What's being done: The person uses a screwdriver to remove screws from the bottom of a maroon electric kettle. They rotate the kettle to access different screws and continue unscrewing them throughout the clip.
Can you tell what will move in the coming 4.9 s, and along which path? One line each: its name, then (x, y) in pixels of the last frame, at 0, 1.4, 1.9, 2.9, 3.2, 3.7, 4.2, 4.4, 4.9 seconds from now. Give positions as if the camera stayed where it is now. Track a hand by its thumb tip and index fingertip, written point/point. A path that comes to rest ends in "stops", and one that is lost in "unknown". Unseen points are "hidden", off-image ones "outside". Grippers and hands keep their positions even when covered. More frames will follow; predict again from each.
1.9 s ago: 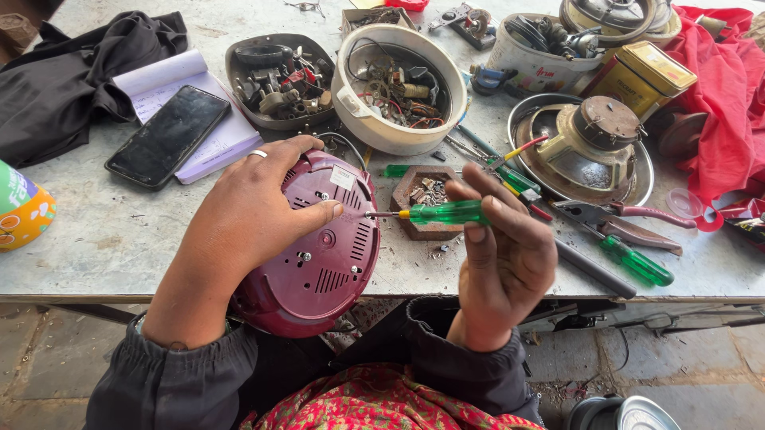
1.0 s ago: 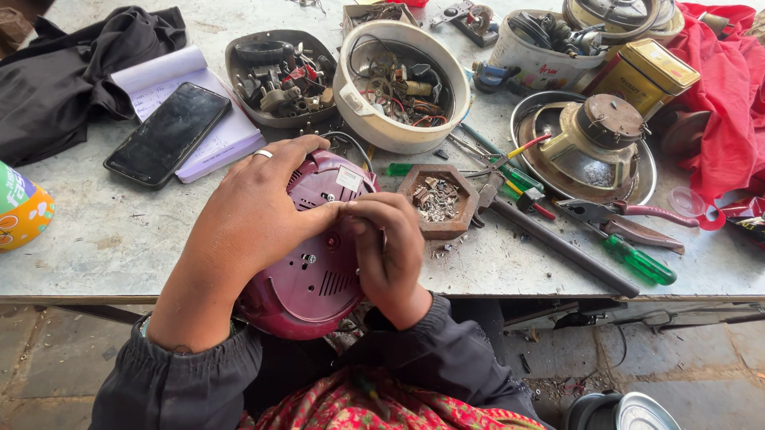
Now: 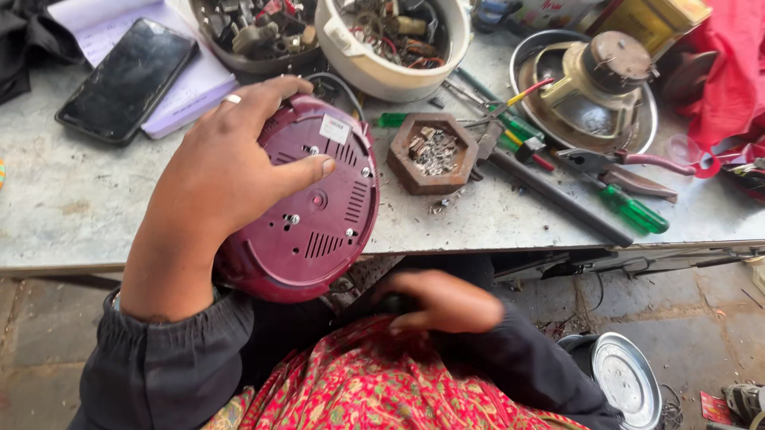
maroon electric kettle: (299, 201) (321, 217) (317, 210) (278, 228) (292, 218) (281, 217) (272, 221) (268, 218) (266, 217)
green screwdriver with yellow collar: (392, 303) (564, 166) stops
red-handled pliers: (616, 167) (616, 167) (616, 167) (616, 167) (616, 167) (616, 167) (616, 167) (616, 167) (682, 173)
left hand: (326, 165)/(297, 80) (323, 169)/(300, 121) (314, 159)/(296, 117) (317, 198)/(285, 105) (320, 190)/(286, 98) (310, 186)/(276, 101) (301, 190)/(266, 108) stops
right hand: (397, 333)/(382, 299) (571, 177)/(582, 162) (432, 271)/(434, 225) (632, 184)/(635, 175) (607, 184)/(608, 177) (619, 196)/(630, 188) (595, 184)/(624, 153) (585, 179)/(613, 140) (646, 181)/(673, 161)

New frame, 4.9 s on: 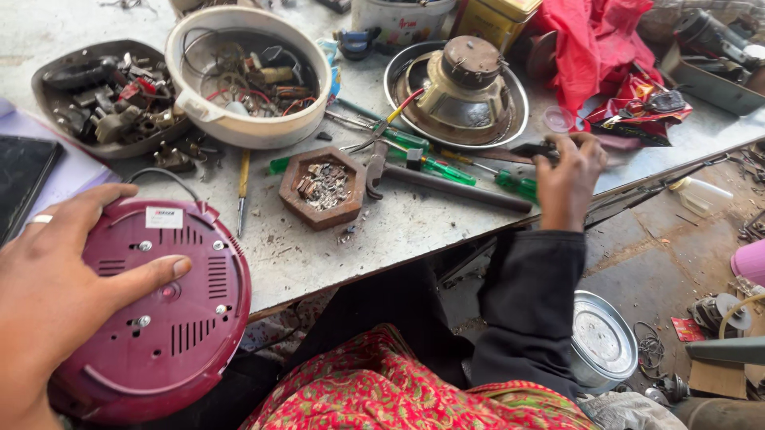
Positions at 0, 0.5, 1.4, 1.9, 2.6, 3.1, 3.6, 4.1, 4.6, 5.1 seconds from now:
large dark green screwdriver: (400, 139) (400, 139) (400, 139) (400, 139) (398, 141) (485, 124) (460, 150) (445, 166) (455, 175) (455, 175)
slim bright green screwdriver: (281, 165) (281, 165) (281, 165) (281, 165) (281, 165) (281, 165) (281, 165) (281, 165) (281, 165) (300, 156)
right hand: (536, 160)/(551, 138) (443, 149)/(442, 129) (462, 140)/(466, 132) (561, 152)/(565, 142) (418, 154)/(424, 140) (528, 128)/(535, 114) (482, 157)/(492, 145) (449, 179)/(455, 173) (306, 170)/(301, 160) (264, 168)/(267, 162)

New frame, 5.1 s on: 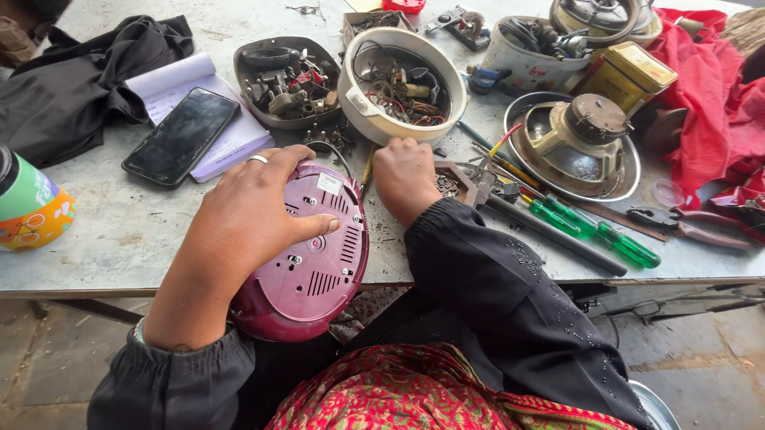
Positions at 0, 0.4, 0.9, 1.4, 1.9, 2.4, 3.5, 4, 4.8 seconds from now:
slim bright green screwdriver: (433, 161) (467, 155) (454, 183) (444, 187) (445, 193) (444, 191) (442, 192) (440, 203) (440, 193)
right hand: (387, 166)/(388, 162) (490, 152)/(510, 142) (490, 167)/(495, 166) (472, 176)/(486, 169) (474, 183)/(491, 173) (475, 189)/(485, 167) (471, 198)/(486, 169) (453, 208)/(484, 180) (461, 195)/(474, 176)

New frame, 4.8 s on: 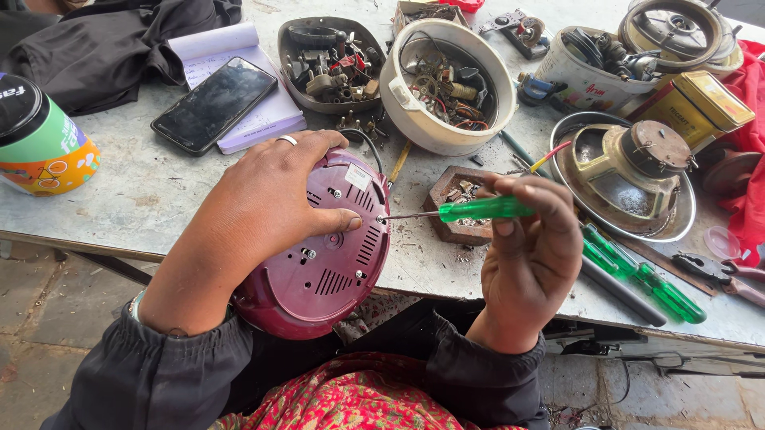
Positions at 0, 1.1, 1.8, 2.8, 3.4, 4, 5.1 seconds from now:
slim bright green screwdriver: (476, 209) (472, 221) (469, 219) hidden hidden hidden (438, 267)
left hand: (355, 227)/(339, 143) (359, 219)/(334, 134) (357, 219)/(334, 135) (352, 217)/(331, 131) (350, 217)/(327, 133) stops
right hand: (499, 215)/(519, 195) (475, 219)/(491, 197) (482, 224)/(516, 203) (377, 226)/(387, 212) (383, 224)/(380, 209) (376, 226)/(380, 212) (459, 274)/(479, 271)

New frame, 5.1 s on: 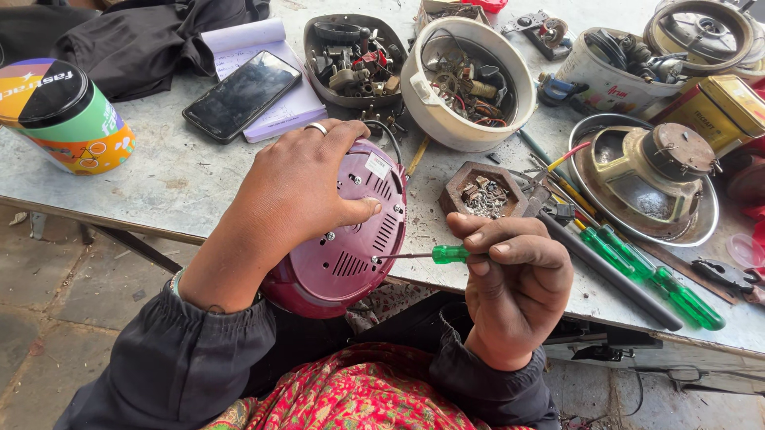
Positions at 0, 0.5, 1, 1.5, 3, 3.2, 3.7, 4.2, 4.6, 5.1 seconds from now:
maroon electric kettle: (337, 229) (337, 230) (335, 228) (335, 228) (333, 225) (336, 225) (336, 224) (332, 221) (335, 215) (333, 215)
large dark green screwdriver: (620, 246) (620, 246) (620, 246) (620, 246) hidden hidden (628, 243) (644, 236) (503, 277) (498, 252)
slim bright green screwdriver: (457, 254) (456, 254) (467, 241) (449, 271) (594, 200) (559, 193) (546, 186) stops
left hand: (377, 208)/(357, 125) (378, 208)/(356, 126) (377, 207)/(356, 128) (375, 205)/(355, 126) (370, 202)/(349, 119) (374, 203)/(350, 120) (372, 202)/(346, 119) (369, 200)/(346, 114) (371, 193)/(350, 116) (370, 193)/(348, 116)
right hand: (479, 257)/(499, 254) (479, 254)/(499, 251) (480, 234)/(501, 227) (461, 285)/(478, 262) (619, 195)/(617, 195) (592, 206)/(598, 194) (605, 245)/(629, 228) (632, 250)/(651, 220) (513, 290)/(530, 264) (517, 251)/(548, 233)

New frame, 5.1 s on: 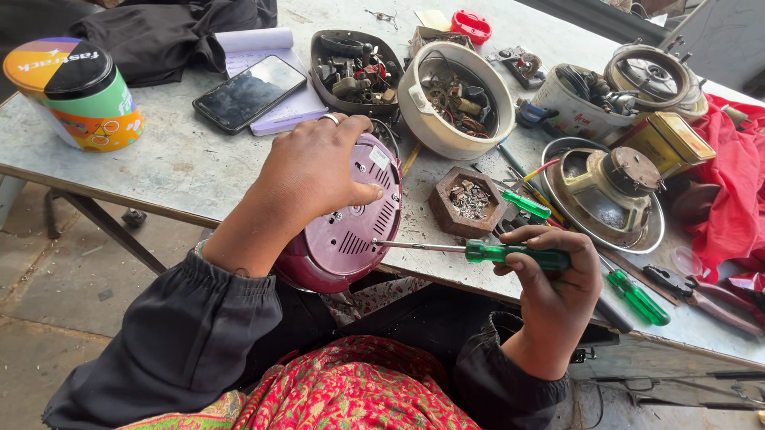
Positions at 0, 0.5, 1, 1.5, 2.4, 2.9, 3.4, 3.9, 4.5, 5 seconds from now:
large dark green screwdriver: (496, 253) (498, 257) (506, 250) (511, 229) (498, 254) (480, 252) (463, 271) (477, 263) (498, 260) (506, 262)
left hand: (379, 197)/(363, 126) (378, 198)/(360, 128) (378, 197)/(363, 124) (394, 198)/(390, 187) (385, 199)/(379, 126) (390, 206)/(368, 130) (390, 207)/(369, 136) (391, 205)/(376, 137) (390, 203)/(370, 142) (397, 197)/(367, 136)
right hand: (511, 253)/(538, 239) (514, 258)/(538, 250) (535, 259)/(555, 250) (541, 237)/(562, 230) (518, 257)/(542, 243) (496, 243)/(531, 241) (523, 322)/(522, 317) (587, 276)/(546, 246) (621, 274)/(574, 258) (633, 280)/(583, 247)

